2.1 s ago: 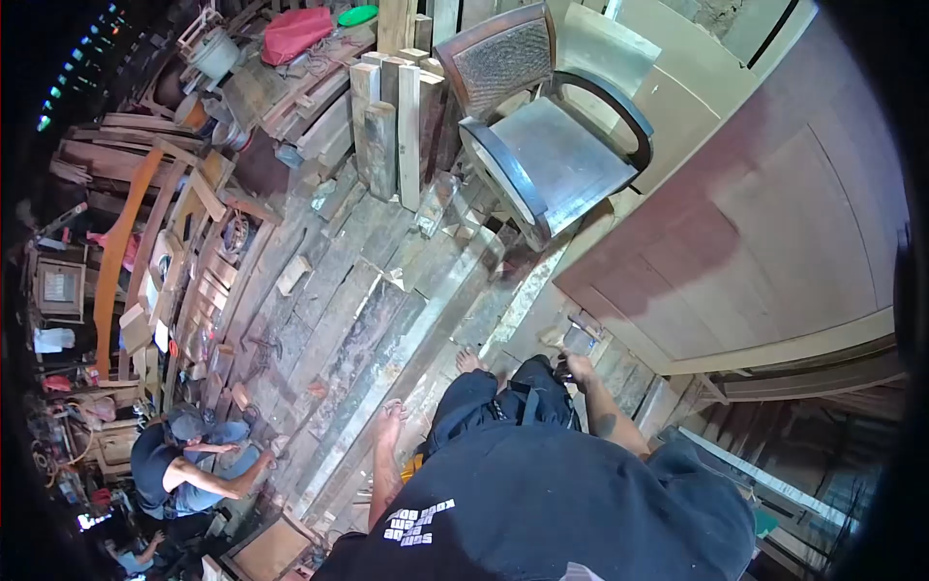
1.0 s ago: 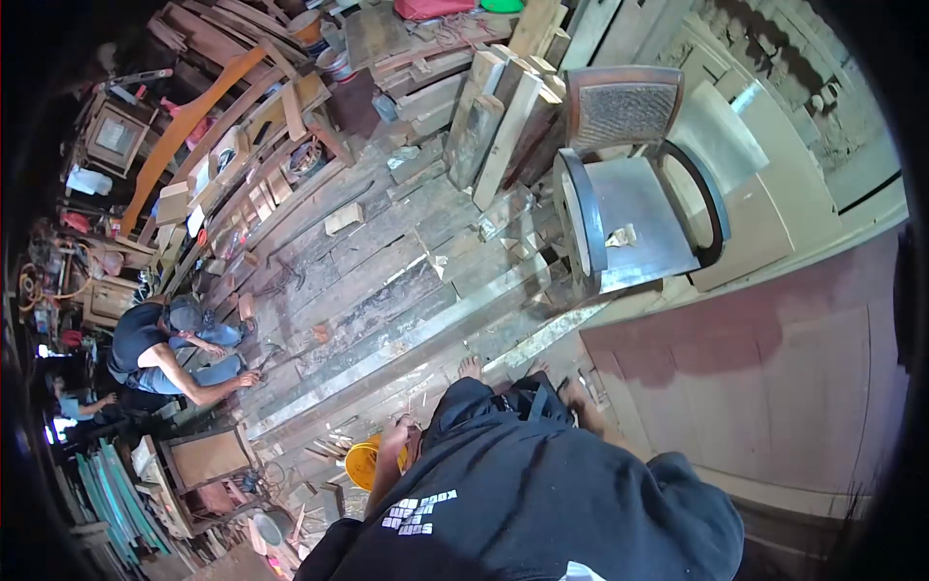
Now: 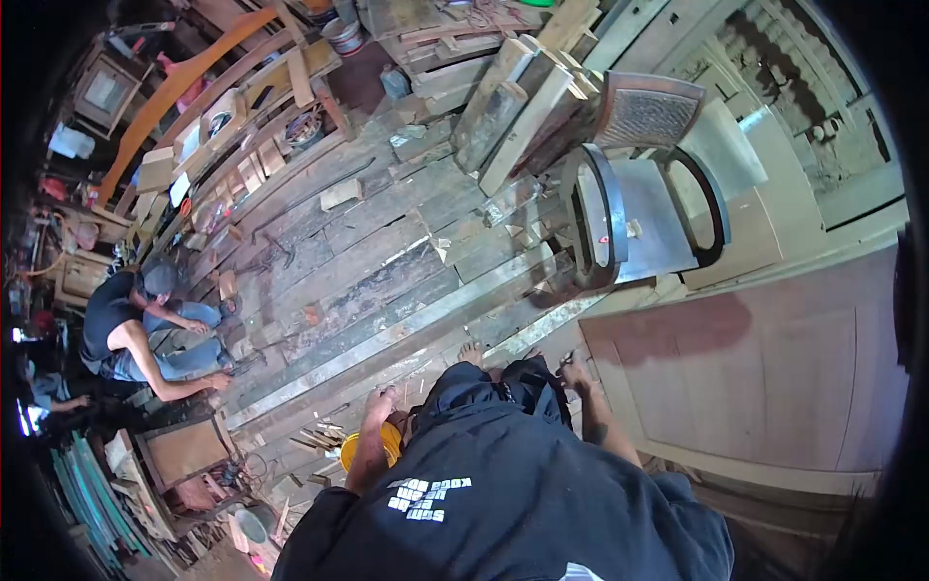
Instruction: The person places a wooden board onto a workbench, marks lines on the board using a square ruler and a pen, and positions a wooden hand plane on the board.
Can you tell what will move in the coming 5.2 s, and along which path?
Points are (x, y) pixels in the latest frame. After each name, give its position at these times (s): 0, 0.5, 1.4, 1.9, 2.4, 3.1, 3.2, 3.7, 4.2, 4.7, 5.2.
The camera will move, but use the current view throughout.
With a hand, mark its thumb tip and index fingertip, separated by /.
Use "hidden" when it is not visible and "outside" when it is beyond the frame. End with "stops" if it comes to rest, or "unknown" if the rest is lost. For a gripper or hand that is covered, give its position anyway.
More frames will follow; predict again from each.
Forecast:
left hand: (391, 385)/(392, 388) (392, 401)/(399, 403) (420, 393)/(419, 391) (412, 346)/(407, 348) (297, 233)/(301, 236) (320, 267)/(324, 272) (301, 236)/(309, 244) (313, 188)/(317, 197) (330, 180)/(332, 190) (320, 53)/(318, 57) outside
right hand: (558, 360)/(562, 359) (553, 353)/(554, 350) (567, 283)/(568, 277) (545, 256)/(548, 271) (462, 187)/(464, 185) (453, 180)/(454, 177) (452, 174)/(455, 175) (450, 121)/(451, 127) (415, 50)/(416, 50) (402, 32)/(427, 23) (402, 30)/(429, 20)

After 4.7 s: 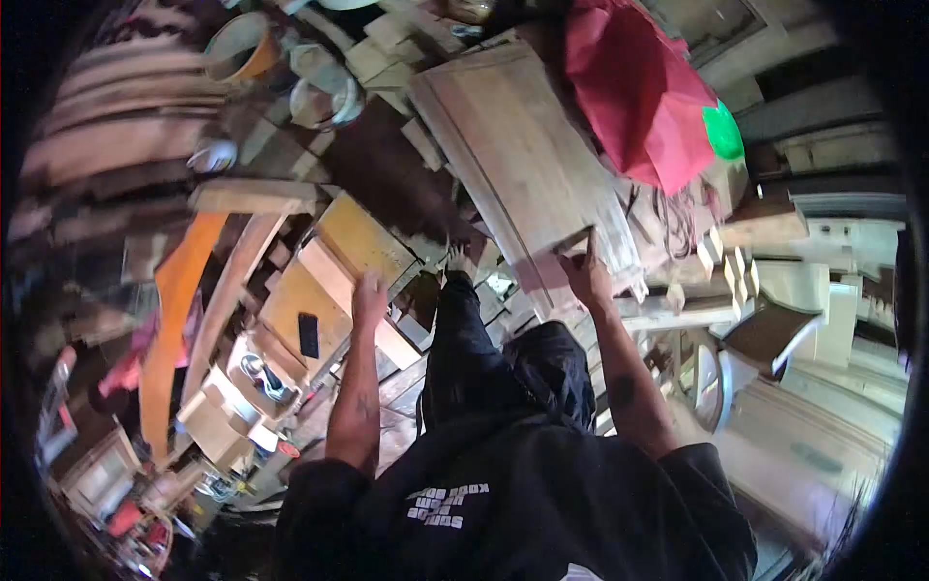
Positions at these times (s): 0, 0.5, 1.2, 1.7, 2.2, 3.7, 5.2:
black pen: hidden (634, 203) (634, 203) (634, 203) (634, 196) (628, 222) (619, 229)
left hand: (388, 280)/(381, 276) (509, 115)/(510, 86) (512, 112)/(506, 83) (508, 111)/(501, 83) (503, 110)/(495, 83) (499, 115)/(492, 86) (501, 117)/(493, 86)
right hand: (561, 262)/(595, 229) (567, 267)/(609, 241) (597, 230)/(627, 233) (598, 230)/(626, 233) (632, 191)/(648, 195) (630, 227)/(646, 227) (631, 228)/(645, 231)

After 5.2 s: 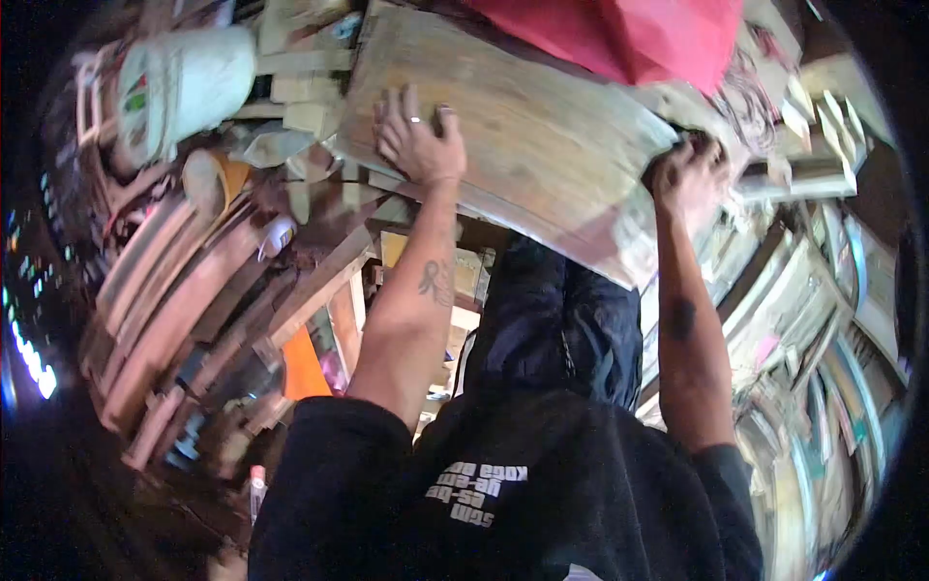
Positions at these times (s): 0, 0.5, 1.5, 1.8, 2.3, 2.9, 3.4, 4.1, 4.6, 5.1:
wooden board: (508, 142) (508, 142) (534, 138) (519, 151) (529, 201) (532, 223) (540, 226) (548, 217) (542, 202) (550, 166)
metal square ruler: hidden hidden hidden hidden (553, 129) (553, 129) (553, 129) (576, 120) (399, 70) (380, 119)
black pen: (671, 145) (673, 138) (695, 244) (666, 259) (664, 272) (652, 316) hidden hidden hidden (685, 285)
left hand: (441, 108)/(403, 85) (442, 108)/(405, 86) (375, 81)/(355, 72) (353, 119)/(351, 128) (368, 196)/(371, 199) (372, 186)/(377, 194) (422, 145)/(398, 129) (529, 93)/(520, 65) (314, 107)/(314, 93) (320, 146)/(326, 137)
right hand: (684, 142)/(704, 135) (681, 142)/(702, 140) (693, 245)/(703, 239) (654, 257)/(677, 251) (658, 272)/(676, 269) (663, 305)/(664, 299) (667, 300)/(658, 301) (658, 301)/(644, 308) (662, 289)/(649, 295) (675, 277)/(691, 272)

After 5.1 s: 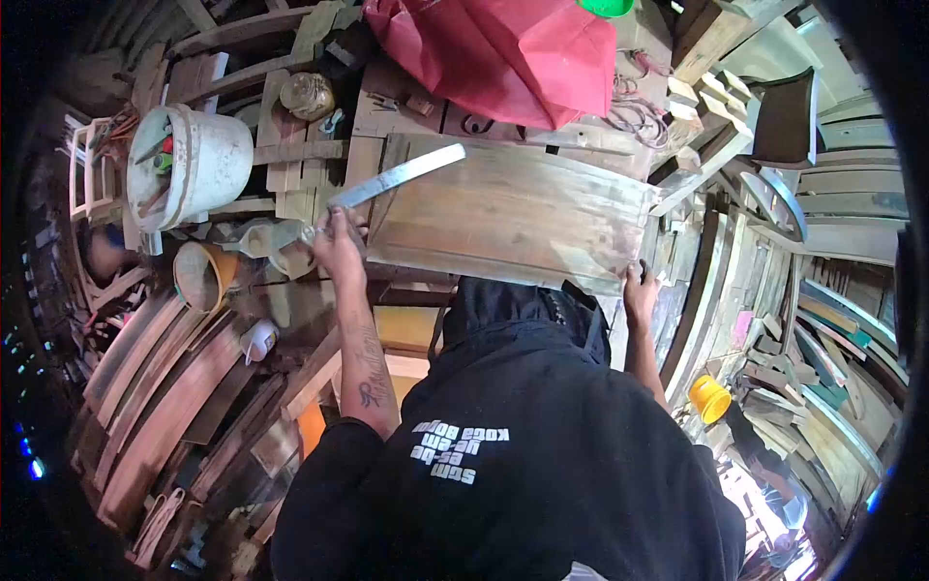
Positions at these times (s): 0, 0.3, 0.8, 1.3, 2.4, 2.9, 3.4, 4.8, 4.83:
metal square ruler: (386, 182) (434, 204) (468, 211) (473, 235) stops
black pen: (640, 272) (628, 246) (617, 235) (615, 237) (630, 242) (637, 240) (637, 244) (557, 272) (571, 278)
left hand: (336, 209)/(337, 205) (399, 231)/(401, 229) (440, 248)/(442, 260) (420, 319)/(416, 325) (445, 376)/(408, 379) (446, 407)/(418, 415) (384, 327)/(368, 325) (390, 298)/(390, 293) (391, 299)/(391, 296)
right hand: (629, 266)/(641, 260) (611, 246)/(628, 234) (590, 241)/(621, 224) (594, 240)/(624, 222) (605, 240)/(624, 227) (613, 237)/(635, 225) (616, 238)/(634, 226) (543, 281)/(545, 262) (560, 285)/(561, 270)

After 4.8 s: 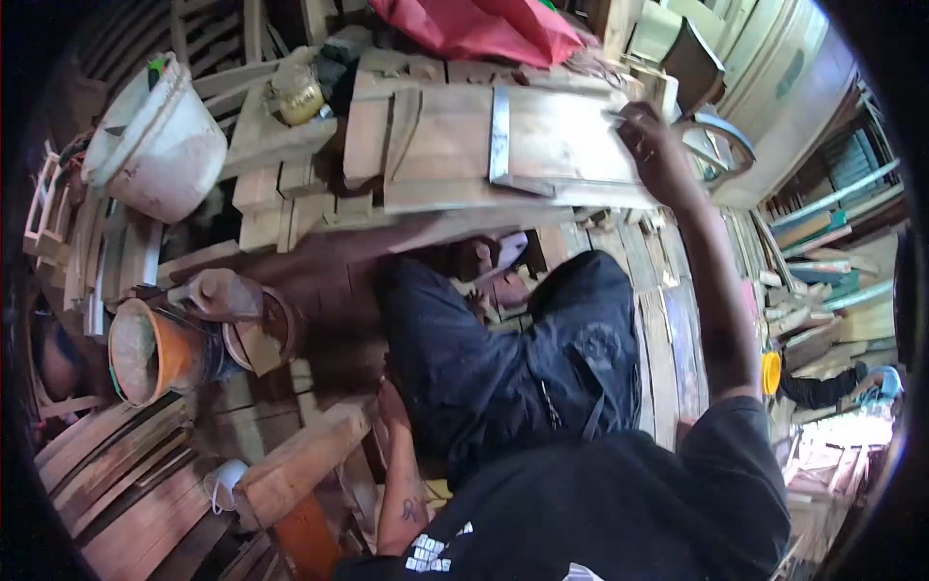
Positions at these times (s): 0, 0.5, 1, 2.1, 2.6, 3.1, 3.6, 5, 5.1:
wooden board: (515, 145) (515, 145) (515, 145) (546, 125) (532, 133) (530, 146) stops
metal square ruler: (499, 145) (499, 145) (499, 145) (499, 145) (476, 139) (481, 173) (443, 175) stops
black pen: (624, 123) hidden hidden (489, 110) (459, 124) (530, 126) (531, 124) (462, 89) (462, 92)
left hand: (389, 377)/(388, 378) (385, 371)/(392, 371) (382, 382)/(391, 384) (400, 182)/(380, 182) (406, 171)/(392, 159) (487, 171)/(471, 124) (439, 161)/(424, 123) (430, 144)/(420, 120) (430, 143)/(420, 119)
right hand: (618, 141)/(610, 126) (816, 44)/(805, 46) (536, 284)/(540, 265) (488, 139)/(481, 115) (463, 156)/(453, 129) (521, 139)/(515, 115) (522, 134)/(516, 114) (449, 97)/(448, 95) (448, 99)/(447, 98)

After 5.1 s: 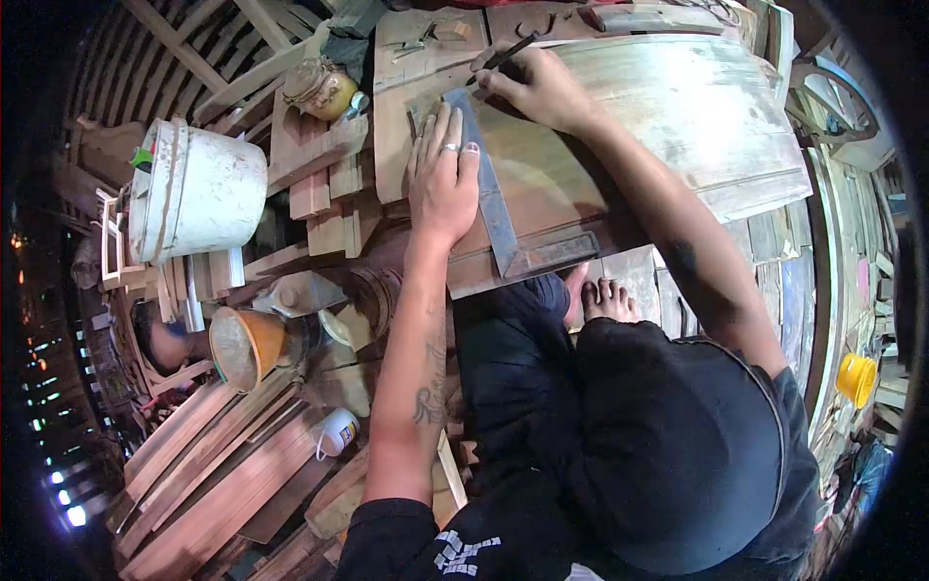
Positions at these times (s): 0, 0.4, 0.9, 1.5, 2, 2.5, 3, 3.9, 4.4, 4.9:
black pen: (502, 60) (498, 64) (498, 65) (500, 62) (500, 64) (513, 82) (511, 84) (522, 101) (526, 113) (540, 144)
right hand: (483, 77)/(486, 70) (480, 81)/(482, 74) (478, 82)/(481, 76) (480, 83)/(490, 79) (477, 80)/(490, 79) (485, 99)/(500, 99) (487, 109)/(498, 102) (499, 124)/(504, 108) (501, 134)/(509, 125) (513, 167)/(514, 146)

